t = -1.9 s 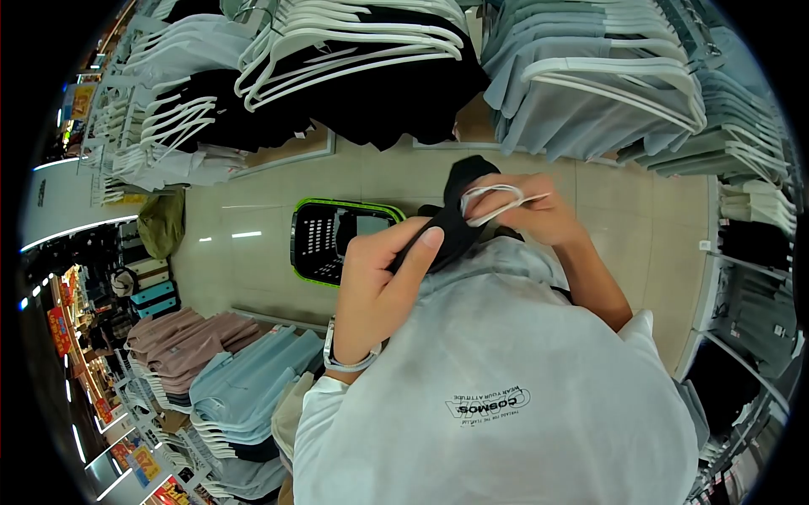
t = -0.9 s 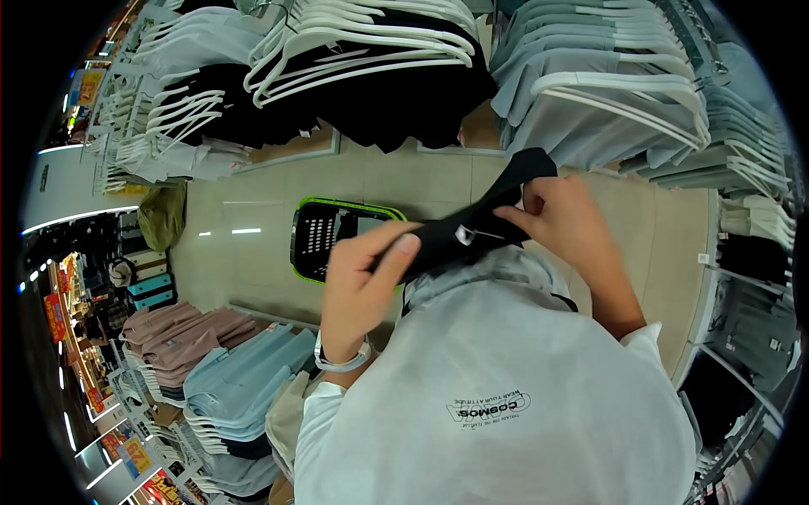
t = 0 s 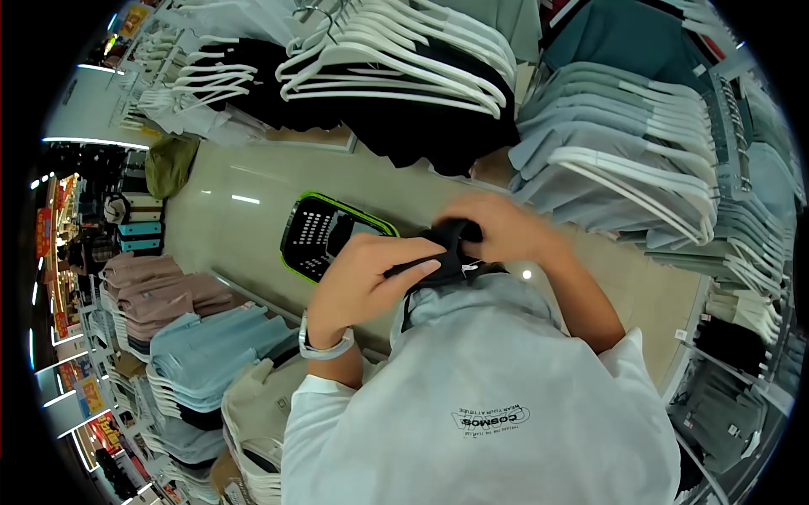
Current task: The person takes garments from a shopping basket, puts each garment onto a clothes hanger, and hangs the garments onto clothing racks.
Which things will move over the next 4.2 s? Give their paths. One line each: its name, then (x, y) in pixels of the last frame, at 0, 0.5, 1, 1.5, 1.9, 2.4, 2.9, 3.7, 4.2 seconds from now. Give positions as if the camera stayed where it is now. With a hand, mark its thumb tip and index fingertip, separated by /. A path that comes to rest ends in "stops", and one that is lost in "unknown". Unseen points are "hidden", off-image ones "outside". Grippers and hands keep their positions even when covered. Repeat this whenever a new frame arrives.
black T-shirt: (445, 250) (377, 170) (361, 145) (326, 142) (338, 149) (347, 151) (339, 158) (346, 166) (345, 149)
white clothes hanger: hidden (341, 41) (341, 41) (341, 41) (341, 41) (341, 41) (320, 37) (371, 13) (473, 180)
pair of empty white hangers: (386, 69) (386, 69) (386, 69) (366, 77) (354, 87) (348, 83) (359, 81) stops
left hand: (432, 266)/(439, 252) (302, 172)/(309, 167) (314, 149)/(316, 145) (322, 159)/(325, 156) (318, 164)/(323, 162) (322, 165)/(326, 166) (320, 173)/(322, 173) (323, 172)/(324, 173) (319, 153)/(323, 151)
right hand: (468, 229)/(453, 218) (462, 182)/(456, 178) (455, 133)/(455, 129) (376, 65)/(384, 35) (367, 86)/(370, 69) (359, 83)/(367, 69) (370, 47)/(377, 38) (393, 26)/(410, 24) (611, 187)/(612, 183)

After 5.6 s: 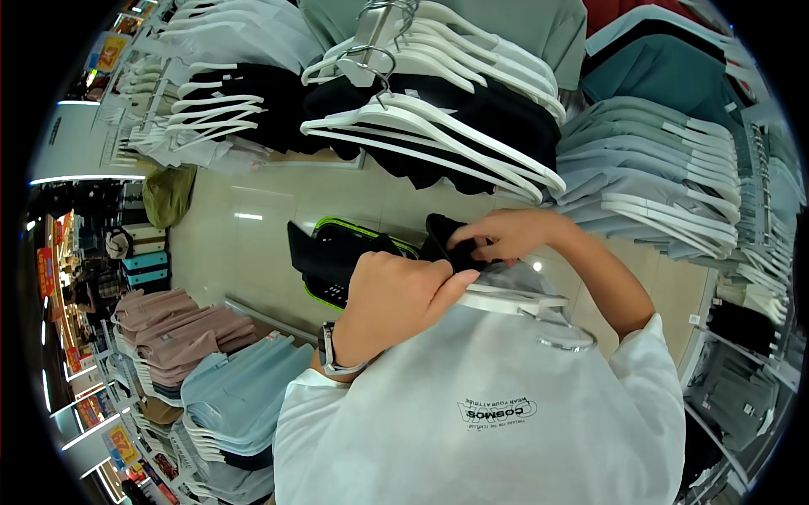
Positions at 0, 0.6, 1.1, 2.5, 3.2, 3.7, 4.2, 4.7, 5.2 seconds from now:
black T-shirt: (423, 250) (425, 252) (445, 237) (519, 247) (605, 265) (511, 145) (406, 129) (422, 153) (417, 168)
white clothes hanger: (506, 299) (387, 267) (402, 261) (510, 227) (613, 222) (479, 92) (415, 80) (418, 74) (418, 74)
pair of empty white hangers: (411, 129) (411, 129) (411, 129) (411, 129) (404, 136) (406, 146) (410, 123) (429, 117) (429, 117)
left hand: (469, 277)/(427, 293) (292, 268)/(314, 283) (280, 253)/(321, 266) (408, 185)/(410, 196) (461, 172)/(471, 159) (490, 193)/(489, 176) (466, 184)/(477, 174) (317, 116)/(319, 104) (297, 140)/(292, 141)
right hand: (481, 258)/(459, 253) (541, 222)/(521, 230) (554, 206)/(555, 243) (590, 283)/(595, 264) (648, 298)/(651, 293) (567, 163)/(572, 153) (500, 133)/(503, 125) (540, 164)/(540, 158) (565, 175)/(566, 168)

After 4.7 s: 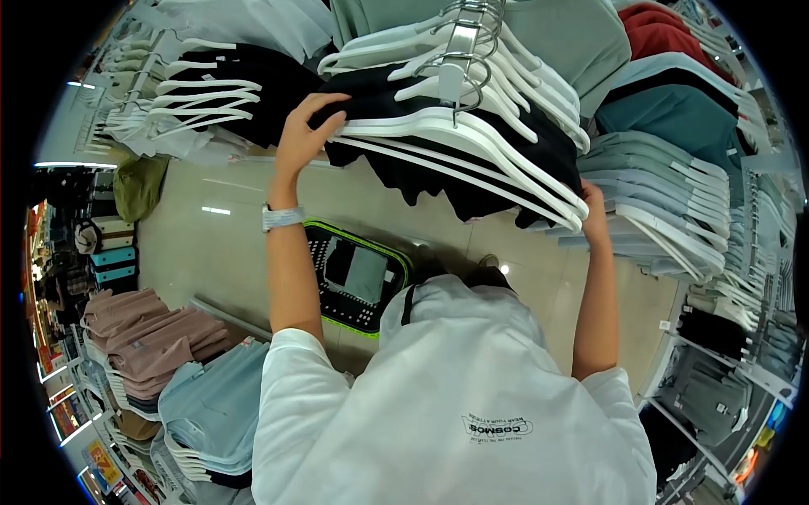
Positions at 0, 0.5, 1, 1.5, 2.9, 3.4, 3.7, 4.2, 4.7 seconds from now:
black T-shirt: (442, 167) (429, 180) (435, 173) stops
sage green T-shirt: (365, 273) (365, 273) (365, 273) (365, 273) (379, 312) (408, 318) (458, 349) (571, 374) (576, 370)
left hand: (342, 114)/(345, 101) (303, 138)/(296, 138) (355, 275)/(357, 275) (392, 309)/(393, 310) (369, 327)/(370, 318) (446, 399)/(459, 376) (436, 386)/(454, 351) (608, 409)/(613, 400) (621, 395)/(621, 385)
right hand: (559, 190)/(559, 183) (577, 200)/(577, 193) (508, 260)/(507, 267) (398, 286)/(400, 290) (401, 352)/(401, 358) (416, 327)/(399, 323) (496, 397)/(483, 385) (628, 414)/(616, 407) (636, 384)/(634, 382)

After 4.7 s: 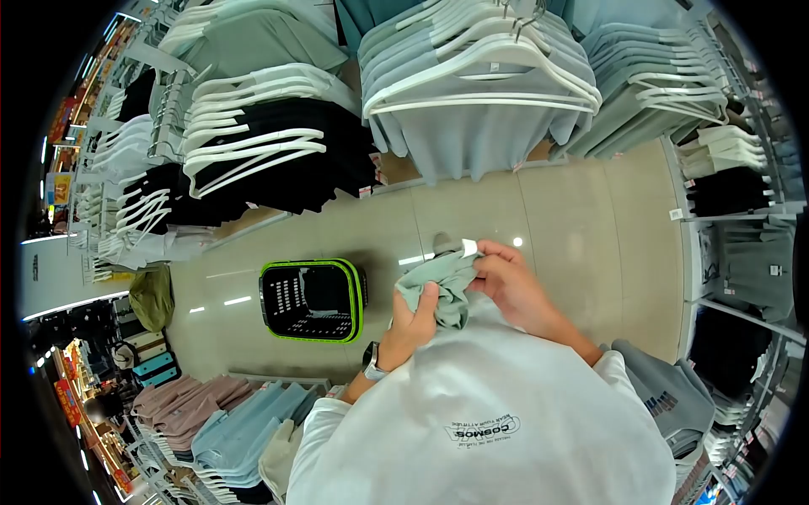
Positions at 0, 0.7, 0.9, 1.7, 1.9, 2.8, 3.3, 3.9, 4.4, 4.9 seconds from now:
sage green T-shirt: (437, 283) (435, 173) (452, 148) (523, 129) (533, 112) (536, 160) (520, 164) (543, 194) (529, 178) (532, 156)
left hand: (436, 280)/(446, 269) (375, 122)/(380, 125) (380, 104)/(381, 110) (524, 71)/(520, 64) (545, 123)/(512, 88) (551, 127)/(544, 117) (513, 110)/(526, 108) (572, 155)/(576, 150) (547, 136)/(548, 144) (558, 114)/(562, 122)
right hand: (475, 258)/(464, 256) (535, 161)/(525, 149) (547, 120)/(532, 108) (550, 115)/(543, 113) (556, 90)/(550, 93) (578, 168)/(574, 156) (581, 158)/(575, 158) (553, 159)/(542, 181) (597, 151)/(593, 141) (613, 169)/(606, 160)

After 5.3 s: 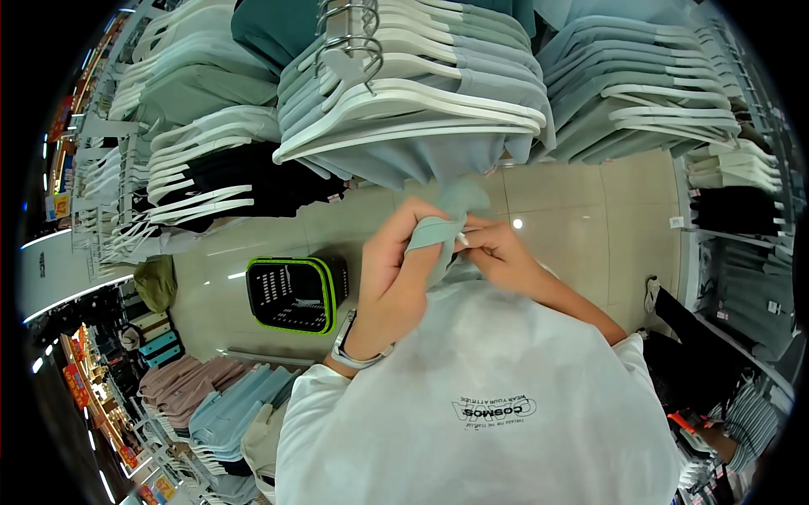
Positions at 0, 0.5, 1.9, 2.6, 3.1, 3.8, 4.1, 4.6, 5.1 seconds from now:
sage green T-shirt: (445, 225) (555, 210) (654, 182) (677, 171) (683, 174) (693, 155) (702, 158) (721, 163) (694, 194)
white clothes hanger: (657, 91) (657, 91) (657, 91) (683, 99) (710, 99) (777, 192) (757, 205) (732, 187) (682, 177)
left hand: (437, 238)/(449, 233) (533, 234)/(543, 227) (577, 175)/(582, 172) (680, 187)/(677, 188) (680, 173)/(670, 173) (692, 150)/(684, 153) (700, 155)/(693, 158) (720, 175)/(718, 172) (726, 172)/(712, 174)
right hand: (478, 255)/(446, 261) (592, 231)/(583, 226) (706, 214)/(701, 208) (729, 115)/(722, 103) (750, 119)/(751, 116) unknown

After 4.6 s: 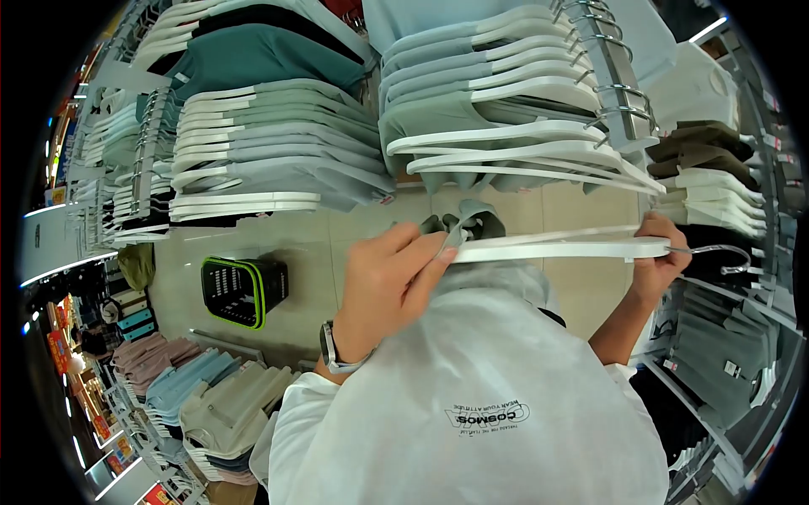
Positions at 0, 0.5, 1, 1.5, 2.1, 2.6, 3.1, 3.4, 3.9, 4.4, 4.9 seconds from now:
sage green T-shirt: (463, 227) (351, 283) (331, 288) (386, 268) (394, 277) (410, 283) (455, 259) (466, 220) (497, 228) (569, 245) (609, 262)
white clothes hanger: (582, 247) (486, 233) (472, 231) (400, 232) (382, 247) (392, 245) (465, 233) (522, 202) (556, 222) (615, 250) (637, 248)
pair of empty white hangers: (531, 151) (531, 151) (531, 151) (531, 151) (531, 151) (531, 151) (531, 151) (531, 151) (531, 151) (546, 153) (496, 157)
left hand: (445, 248)/(442, 244) (483, 239)/(448, 245) (427, 240)/(413, 233) (304, 250)/(309, 255) (258, 265)/(263, 287) (317, 254)/(320, 257) (437, 256)/(431, 234) (372, 217)/(366, 195) (374, 223)/(382, 225) (488, 158)/(487, 136) (414, 135)/(419, 127)
right hand: (627, 249)/(641, 232) (485, 239)/(494, 217) (447, 326)/(434, 301) (533, 242)/(533, 236) (562, 267)/(569, 261) (560, 315)/(554, 311) (539, 245)/(538, 224) (586, 230)/(596, 225) (612, 238)/(625, 233) (647, 276)/(654, 272) (666, 288)/(673, 290)

